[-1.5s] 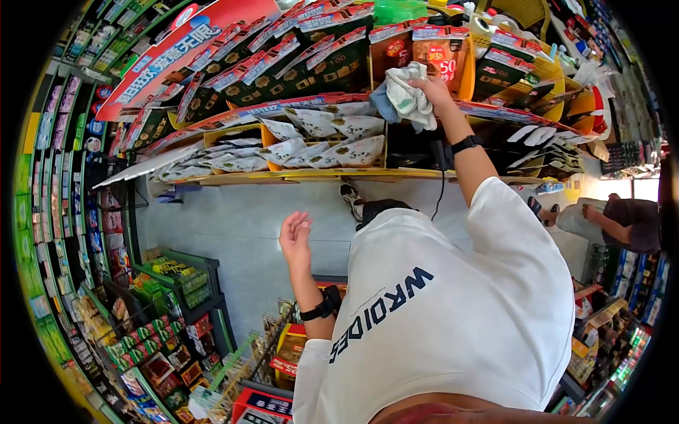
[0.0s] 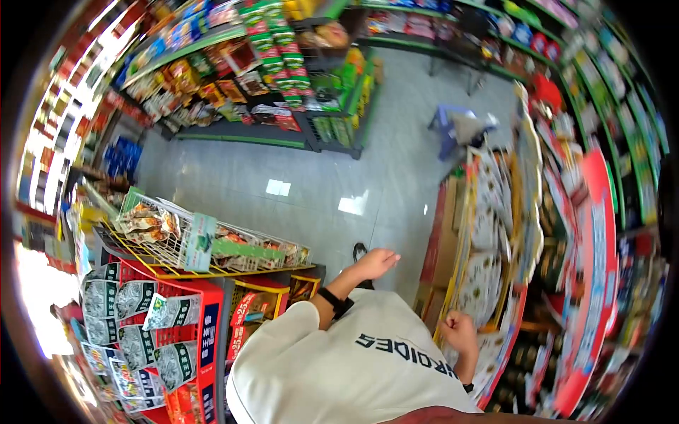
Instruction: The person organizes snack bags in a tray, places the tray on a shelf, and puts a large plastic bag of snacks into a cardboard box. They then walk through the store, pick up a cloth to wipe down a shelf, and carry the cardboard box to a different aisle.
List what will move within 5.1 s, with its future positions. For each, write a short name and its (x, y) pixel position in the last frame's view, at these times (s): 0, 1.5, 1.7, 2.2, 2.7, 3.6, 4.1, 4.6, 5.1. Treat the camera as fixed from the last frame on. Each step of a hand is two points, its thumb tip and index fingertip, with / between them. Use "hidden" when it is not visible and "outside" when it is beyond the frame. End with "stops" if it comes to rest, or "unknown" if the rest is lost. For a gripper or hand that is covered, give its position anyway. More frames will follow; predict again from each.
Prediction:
left hand: (397, 256)/(391, 261) (232, 188)/(234, 189) (201, 173)/(203, 175) (177, 164)/(179, 166) (151, 174)/(150, 178) (142, 160)/(143, 163) (147, 155)/(149, 159) (154, 154)/(155, 159) (180, 155)/(181, 160)
right hand: (444, 320)/(454, 324) (197, 123)/(203, 120) (190, 114)/(192, 117) (164, 116)/(164, 116) (153, 124)/(152, 125) (135, 146)/(137, 142) (140, 154)/(141, 150) (139, 156)/(140, 152) (151, 155)/(153, 152)

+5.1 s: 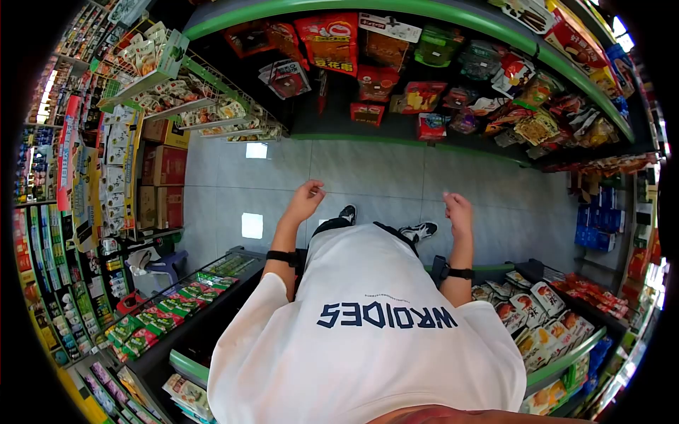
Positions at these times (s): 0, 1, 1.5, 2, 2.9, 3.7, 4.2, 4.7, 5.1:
left hand: (323, 191)/(322, 184) (284, 194)/(284, 189) (292, 194)/(292, 189) (364, 173)/(362, 168) (526, 176)/(522, 172) (598, 157)/(602, 144) (591, 150)/(591, 138) (588, 186)/(585, 186) (608, 181)/(605, 182)
right hand: (447, 191)/(446, 199) (385, 180)/(388, 184) (389, 183)/(390, 183) (494, 192)/(489, 193) (569, 235)/(566, 235) (606, 226)/(604, 225) (613, 225)/(612, 224) (619, 227)/(618, 227) (623, 202)/(622, 207)

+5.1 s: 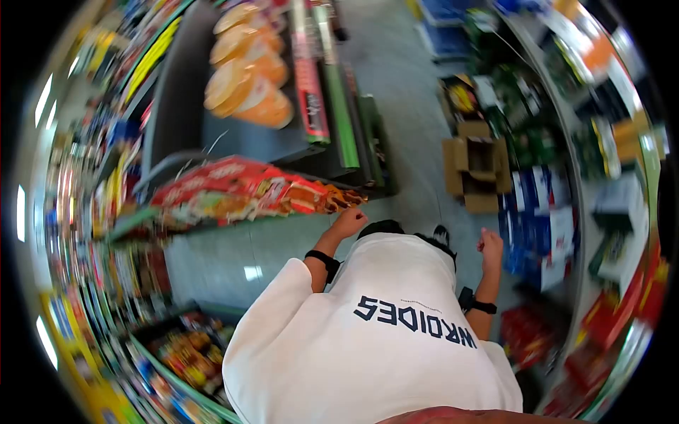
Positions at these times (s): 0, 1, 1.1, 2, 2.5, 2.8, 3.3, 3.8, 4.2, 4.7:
left hand: (366, 217)/(361, 219) (349, 293)/(355, 298) (340, 296)/(347, 301) (408, 324)/(411, 323) (441, 338)/(441, 335) (459, 352)/(459, 348) (460, 351)/(460, 347) (406, 318)/(408, 321) (388, 273)/(390, 278) (389, 220)/(392, 225)
right hand: (484, 227)/(483, 239) (438, 226)/(443, 223) (464, 225)/(466, 220) (377, 201)/(377, 201) (443, 225)/(447, 222) (445, 279)/(449, 276) (443, 264)/(446, 259) (472, 204)/(474, 203) (475, 181)/(477, 184) (414, 1)/(412, 3)

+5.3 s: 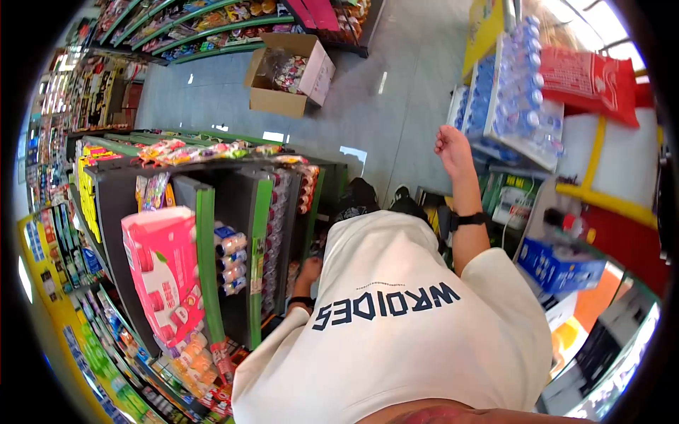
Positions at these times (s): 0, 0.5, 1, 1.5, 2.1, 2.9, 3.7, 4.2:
clear plastic bag of wrapped snacks: (290, 72) (290, 72) (290, 72) (290, 72) (290, 72) (270, 72) (260, 94) (243, 99)
left hand: (321, 257)/(322, 262) (343, 109)/(341, 115) (304, 72)/(306, 80) (276, 85)/(282, 88) (266, 108)/(272, 110) (273, 96)/(275, 100) (246, 102)/(244, 103) (231, 95)/(232, 92)
right hand: (443, 126)/(442, 129) (446, 32)/(446, 34) outside (272, 18)/(273, 19) (267, 45)/(268, 45) (264, 58)/(265, 60) (249, 29)/(242, 36) (227, 57)/(202, 63)

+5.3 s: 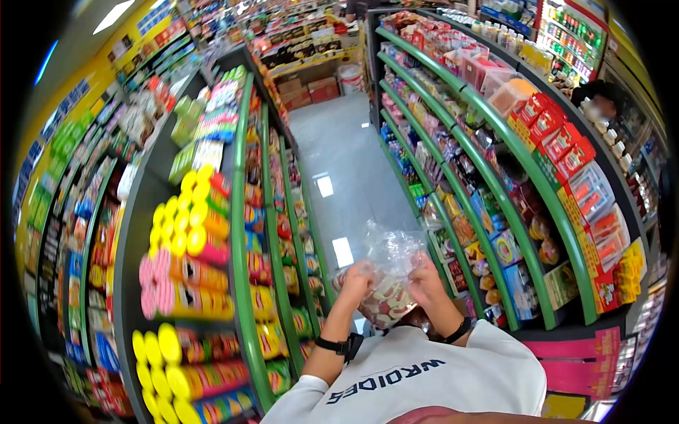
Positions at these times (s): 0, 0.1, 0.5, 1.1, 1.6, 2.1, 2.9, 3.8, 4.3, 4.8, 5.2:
clear plastic bag of wrapped snacks: (386, 284) (378, 255) (345, 185) (336, 121) (318, 85) (324, 64) (341, 47) (373, 44) (390, 36) (391, 30) (404, 32)
left hand: (373, 272)/(375, 266) (375, 244)/(374, 233) (348, 172)/(348, 170) (335, 84)/(337, 85) (319, 54)/(317, 57) (322, 39)/(321, 41) (336, 29)/(338, 28) (369, 28)/(371, 24) (374, 22)/(377, 22) (392, 27)/(396, 27) (401, 20)/(404, 18)
right hand: (412, 274)/(413, 253) (399, 239)/(397, 216) (325, 137)/(321, 133) (324, 78)/(313, 73) (328, 42)/(329, 43) (323, 19)/(324, 18) (332, 21)/(332, 21) (371, 20)/(372, 21) (386, 17)/(386, 18) (389, 11)/(390, 11) (401, 13)/(400, 13)

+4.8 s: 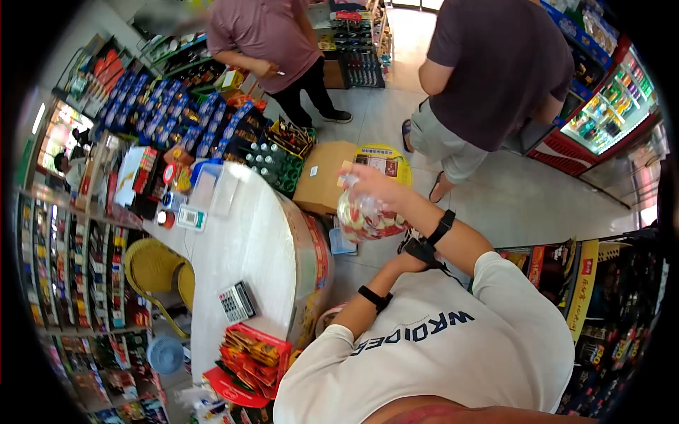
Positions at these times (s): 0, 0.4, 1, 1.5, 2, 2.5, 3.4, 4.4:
clear plastic bag of wrapped snacks: (368, 214) (382, 137) (372, 61) (360, 36) (348, 30) (336, 30) (326, 23) (283, 51)
left hand: (431, 250)/(429, 232) (373, 159)/(367, 138) (374, 78)/(376, 69) (361, 48)/(362, 46) (355, 39)/(354, 38) (340, 33)/(339, 36) (317, 26)/(321, 25) (275, 52)/(281, 51)
right hand: (353, 190)/(343, 175) (386, 148)/(375, 144) (374, 57)/(367, 50) (361, 33)/(355, 27) (351, 22)/(347, 22) (334, 20)/(329, 18) (341, 21)/(335, 27) (313, 46)/(313, 51)

